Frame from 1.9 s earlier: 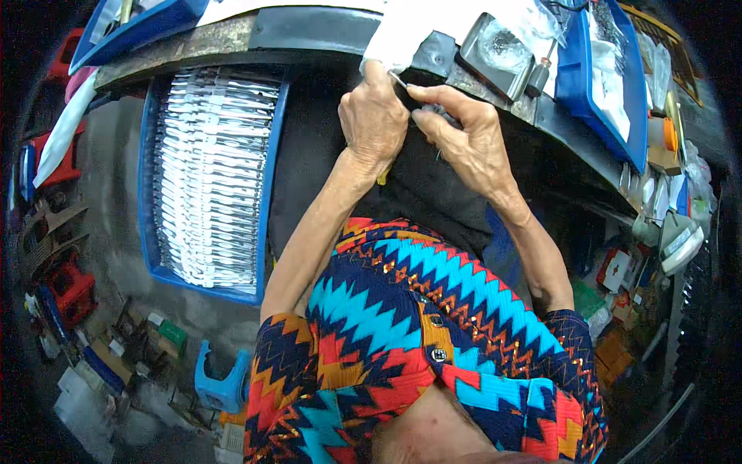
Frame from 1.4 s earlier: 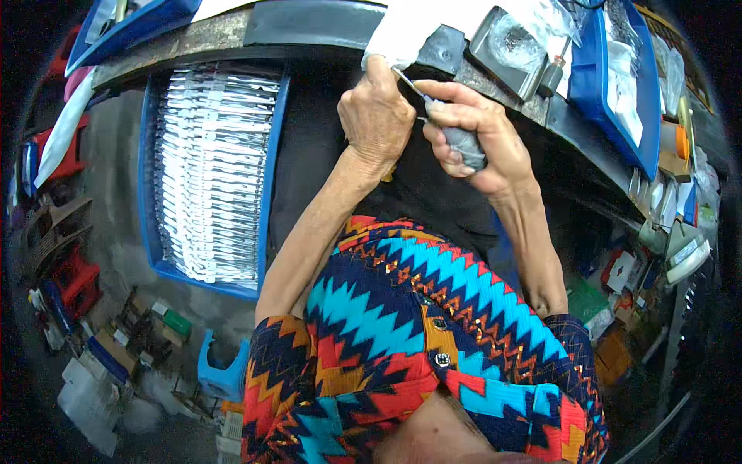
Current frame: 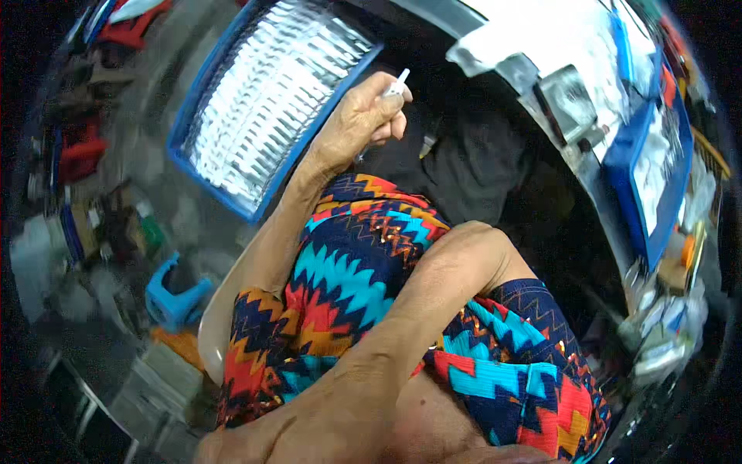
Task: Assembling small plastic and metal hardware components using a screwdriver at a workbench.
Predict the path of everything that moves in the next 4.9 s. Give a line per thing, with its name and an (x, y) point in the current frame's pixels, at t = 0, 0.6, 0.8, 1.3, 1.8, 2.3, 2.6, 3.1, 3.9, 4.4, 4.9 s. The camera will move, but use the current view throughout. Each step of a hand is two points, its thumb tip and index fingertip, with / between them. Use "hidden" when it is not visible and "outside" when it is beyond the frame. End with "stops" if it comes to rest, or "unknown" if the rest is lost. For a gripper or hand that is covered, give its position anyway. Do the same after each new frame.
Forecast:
screwdriver with gray wrapped handle: hidden hidden (292, 441) (381, 175) (396, 161) (401, 170) (405, 166) (404, 167) (422, 173) (439, 172) (502, 125)
metal tweezers with white tips: (391, 95) (201, 166) (210, 173) (231, 177) (241, 167) hidden hidden hidden hidden hidden hidden
metal tweezers with white tips: hidden hidden hidden hidden hidden hidden hidden hidden (454, 41) (462, 74) (467, 75)
left hand: (399, 96)/(407, 99) (199, 153)/(201, 146) (212, 162)/(206, 159) (230, 164)/(224, 162) (230, 158)/(227, 158) (299, 53)/(302, 47) outside outside (464, 40)/(452, 32) (469, 74)/(470, 82) (474, 72)/(475, 84)
right hand: outside outside (376, 434)/(318, 463) (388, 179)/(370, 182) (398, 167)/(381, 165) (394, 185)/(387, 179) (398, 179)/(391, 173) (395, 177)/(389, 171) (417, 181)/(410, 173) (434, 184)/(428, 174) (495, 135)/(499, 116)

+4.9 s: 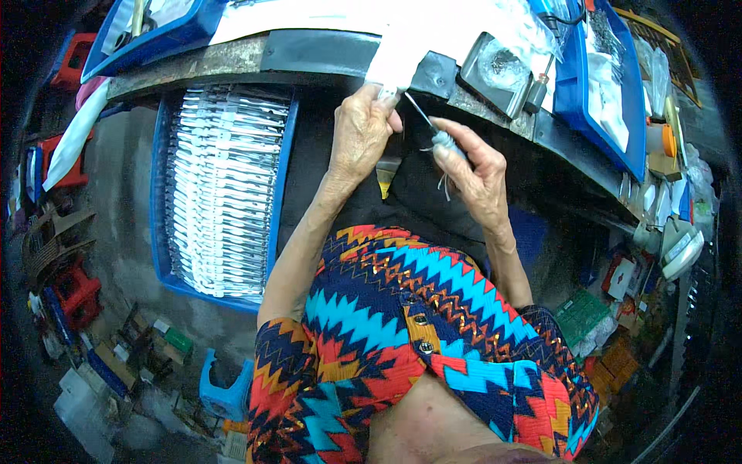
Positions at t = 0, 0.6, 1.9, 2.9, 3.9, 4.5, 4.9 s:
screwdriver with gray wrapped handle: (439, 138) (434, 131) (433, 134) (434, 133) (430, 135) (413, 134) (416, 129)
left hand: (391, 94)/(397, 103) (392, 96)/(396, 102) (394, 103)/(390, 99) (397, 105)/(390, 103) (391, 103)/(388, 95) (381, 95)/(378, 88) (381, 91)/(381, 89)
right hand: (437, 153)/(433, 129) (435, 146)/(429, 121) (436, 147)/(425, 113) (435, 142)/(425, 125) (431, 134)/(418, 123) (418, 140)/(406, 121) (420, 135)/(409, 116)

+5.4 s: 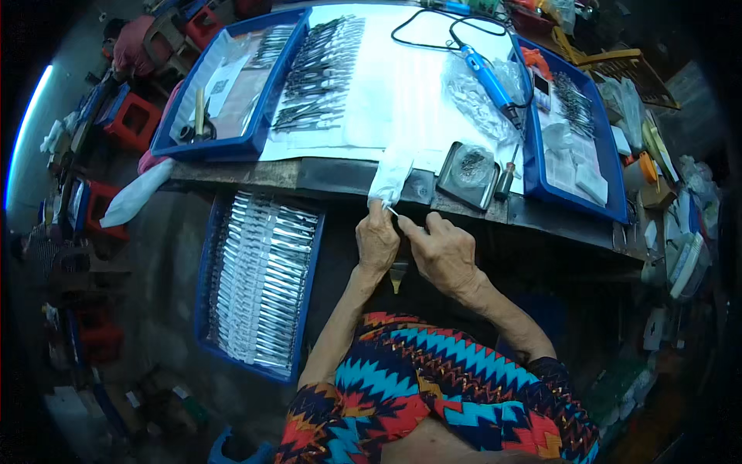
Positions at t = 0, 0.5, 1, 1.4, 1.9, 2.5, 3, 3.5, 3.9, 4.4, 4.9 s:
screwdriver with gray wrapped handle: (410, 229) (414, 230) (414, 234) (409, 232) (408, 233) (413, 235) (431, 243) (418, 254) (385, 260) (378, 269) (377, 267)
metal tweezers with white tips: (385, 208) (387, 211) (392, 213) (381, 209) (384, 212) (386, 206) (384, 211) (361, 236) (351, 264) (358, 274) (356, 276)
left hand: (387, 210)/(384, 208) (391, 212)/(386, 214) (387, 216)/(385, 214) (383, 209)/(380, 209) (392, 215)/(384, 215) (386, 208)/(382, 210) (390, 211)/(390, 211) (366, 236)/(369, 226) (351, 258)/(355, 245) (357, 265)/(356, 258) (361, 286)/(359, 287)
right hand: (416, 241)/(406, 220) (418, 248)/(406, 220) (411, 237)/(405, 226) (406, 238)/(402, 221) (404, 241)/(397, 227) (417, 235)/(404, 224) (432, 252)/(424, 241) (420, 262)/(409, 252) (372, 277)/(377, 266) (367, 280)/(374, 272) (368, 283)/(371, 272)

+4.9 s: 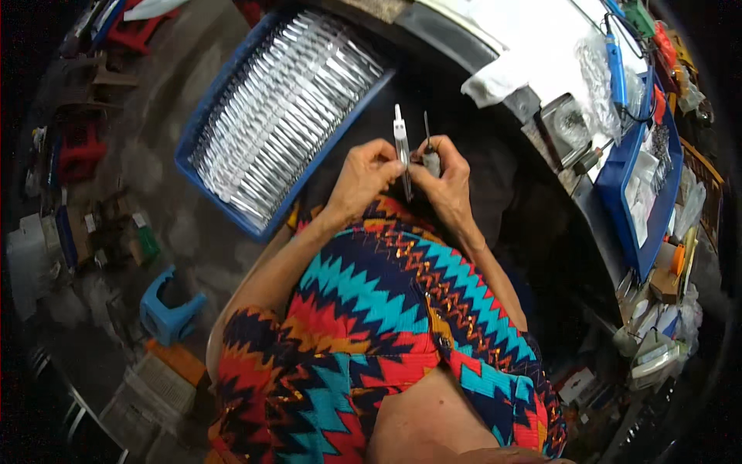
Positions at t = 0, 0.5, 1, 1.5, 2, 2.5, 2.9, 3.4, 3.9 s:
screwdriver with gray wrapped handle: (430, 154) (429, 166) (427, 170) (427, 174) (437, 167) (427, 166) stops
metal tweezers with white tips: (402, 152) (400, 166) (397, 172) (397, 177) (248, 125) (202, 194) (231, 197) (240, 200) (237, 196)
left hand: (402, 166)/(398, 166) (400, 178)/(393, 181) (397, 184)/(391, 188) (397, 171)/(394, 168) (235, 126)/(238, 124) (186, 196)/(182, 191) (221, 201)/(219, 192) (228, 199)/(230, 192) (233, 196)/(223, 181)
right hand: (412, 166)/(421, 156) (408, 178)/(417, 171) (406, 184)/(415, 178) (409, 191)/(415, 182) (421, 172)/(426, 168) (412, 175)/(416, 170) stops

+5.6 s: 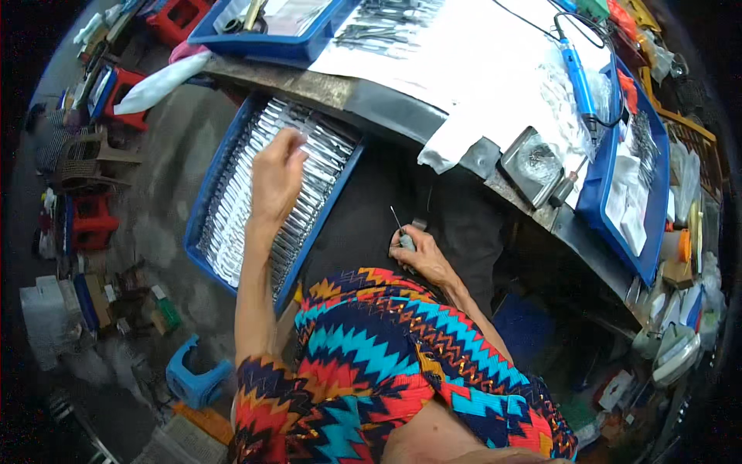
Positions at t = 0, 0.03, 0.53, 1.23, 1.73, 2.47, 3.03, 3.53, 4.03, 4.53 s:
screwdriver with gray wrapped handle: (405, 237) (406, 238) (404, 238) (409, 243) (440, 250) (468, 205) stops
metal tweezers with white tips: hidden hidden hidden (390, 49) (427, 171) (436, 167) (438, 165) (439, 173) (438, 176) (441, 167)
left hand: (289, 159)/(290, 151) (311, 138)/(311, 129) (396, 27)/(397, 21) (396, 59)/(393, 43) (434, 173)/(436, 180) (441, 164)/(441, 180) (442, 164)/(442, 174) (439, 176)/(439, 167) (439, 183)/(437, 175) (438, 169)/(437, 169)
right hand: (394, 252)/(397, 248) (394, 252)/(397, 248) (391, 249)/(394, 245) (402, 249)/(397, 243) (434, 263)/(435, 243) (462, 217)/(465, 197) (465, 213)/(468, 193) (466, 225)/(462, 194) (457, 224)/(458, 192) (461, 207)/(461, 190)

